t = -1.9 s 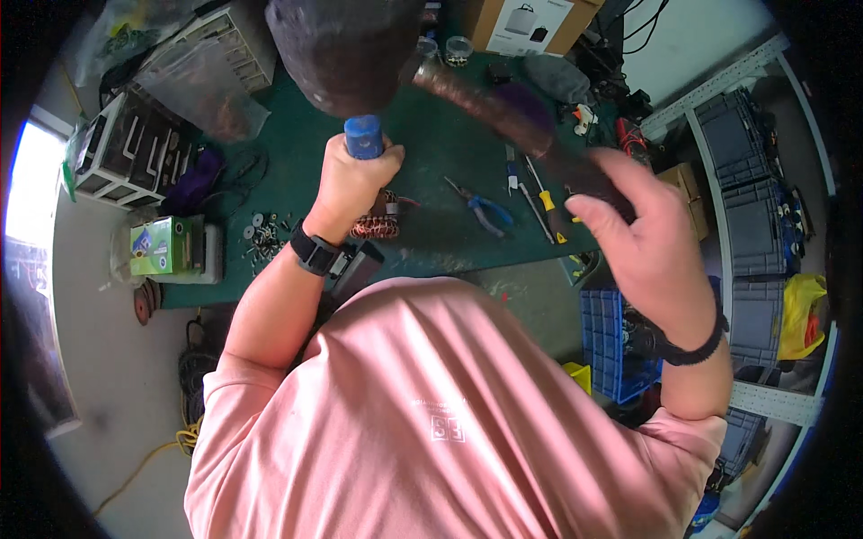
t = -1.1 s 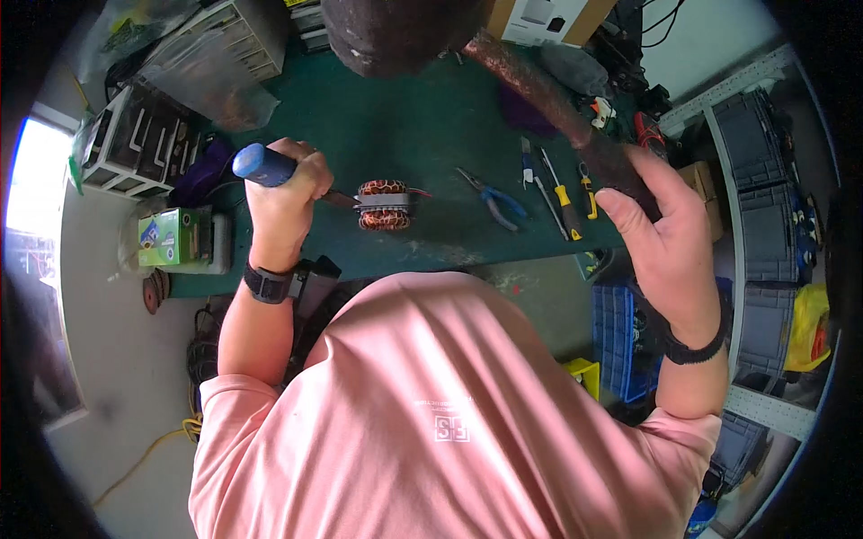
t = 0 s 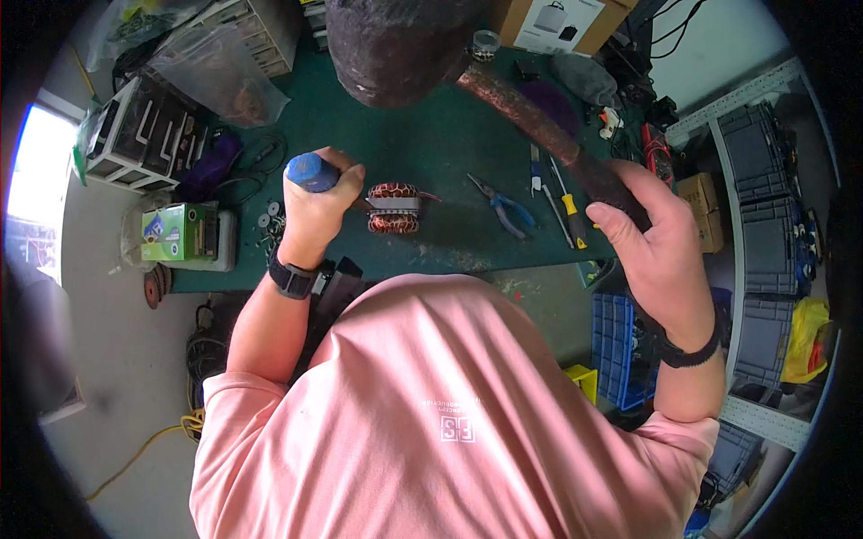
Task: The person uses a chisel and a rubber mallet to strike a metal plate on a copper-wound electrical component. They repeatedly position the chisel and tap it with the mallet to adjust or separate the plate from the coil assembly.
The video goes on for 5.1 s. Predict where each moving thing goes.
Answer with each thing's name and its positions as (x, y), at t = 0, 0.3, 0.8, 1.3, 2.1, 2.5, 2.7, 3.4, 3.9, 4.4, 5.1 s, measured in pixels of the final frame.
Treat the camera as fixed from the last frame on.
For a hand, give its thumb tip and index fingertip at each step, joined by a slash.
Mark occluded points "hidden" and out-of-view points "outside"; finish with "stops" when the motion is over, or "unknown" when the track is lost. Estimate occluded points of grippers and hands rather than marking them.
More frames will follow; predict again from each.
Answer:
black rubber mallet: (475, 80) (477, 76) (473, 77) (483, 81) (249, 85) (199, 49) (238, 169) (247, 181) (371, 61) (621, 156) (598, 146)
blue-handled chisel: (326, 183) (330, 183) (333, 183) (335, 183) (350, 175) (350, 175) (354, 173) (353, 169) (336, 165) (222, 221) (238, 241)
left hand: (358, 173)/(353, 181) (361, 175)/(356, 182) (367, 175)/(361, 183) (370, 176)/(364, 184) (386, 169)/(375, 179) (383, 172)/(373, 180) (386, 168)/(376, 179) (386, 160)/(375, 170) (366, 153)/(356, 162) (218, 198)/(209, 218) (253, 240)/(251, 232)
right hand: (595, 203)/(598, 173) (591, 202)/(596, 172) (590, 204)/(593, 172) (592, 206)/(595, 177) (570, 216)/(578, 161) (595, 186)/(597, 115) (575, 202)/(570, 153) (554, 199)/(558, 158) (585, 187)/(585, 151) (641, 244)/(646, 230) (621, 202)/(632, 191)

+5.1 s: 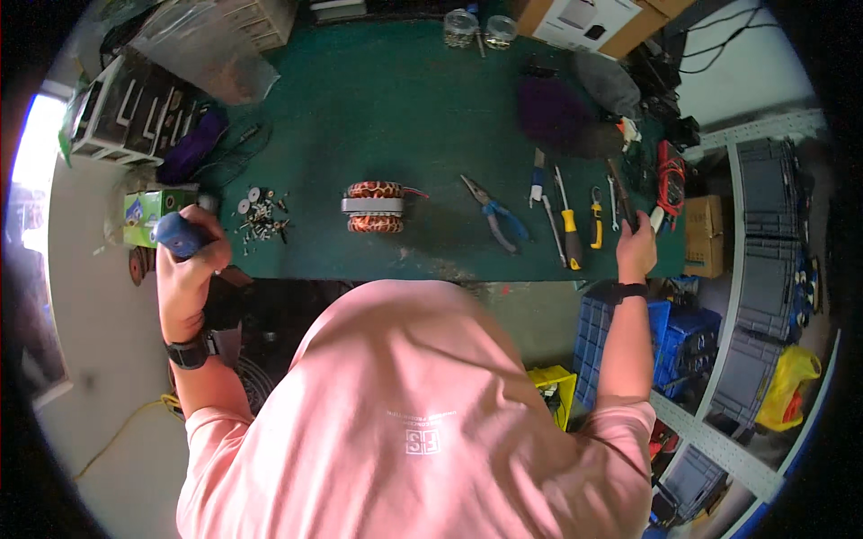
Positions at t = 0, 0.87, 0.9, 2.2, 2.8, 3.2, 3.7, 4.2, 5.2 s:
blue-handled chisel: (202, 251) (271, 169) (292, 165) (556, 209) (550, 219) (548, 219) (544, 219) (541, 222) (536, 224)
copper-wound motor stator: (375, 206) (375, 206) (375, 206) (381, 195) (384, 180) (383, 180) (381, 181) (381, 182) (383, 194)
left hand: (217, 251)/(216, 241) (253, 107)/(272, 124) (279, 96)/(298, 117) (371, 211)/(367, 168) (374, 181)/(374, 149) (372, 180)/(370, 149) (371, 181)/(368, 149) (370, 182)/(368, 150) (370, 212)/(368, 170)
right hand: (626, 223)/(639, 212) (591, 199)/(599, 173) (565, 203)/(573, 170) (553, 220)/(544, 221) (548, 230)/(541, 232) (546, 230)/(538, 234) (543, 230)/(535, 234) (541, 233)/(533, 236) (535, 234)/(528, 238)

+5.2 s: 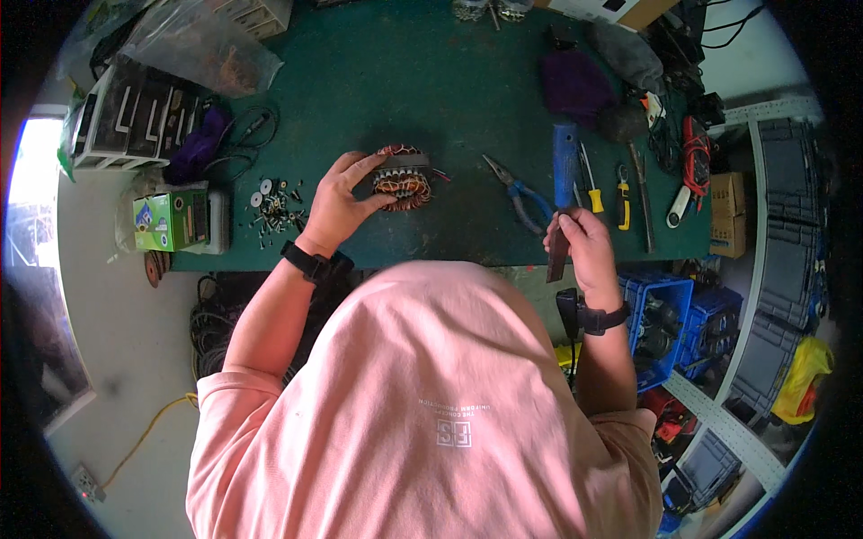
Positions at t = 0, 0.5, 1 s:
blue-handled chisel: (562, 205) (520, 119) (518, 112)
left hand: (388, 198)/(384, 153) (384, 215)/(375, 171) (351, 200)/(357, 202)
right hand: (562, 216)/(555, 220) (526, 128)/(530, 128) (513, 119)/(521, 110)

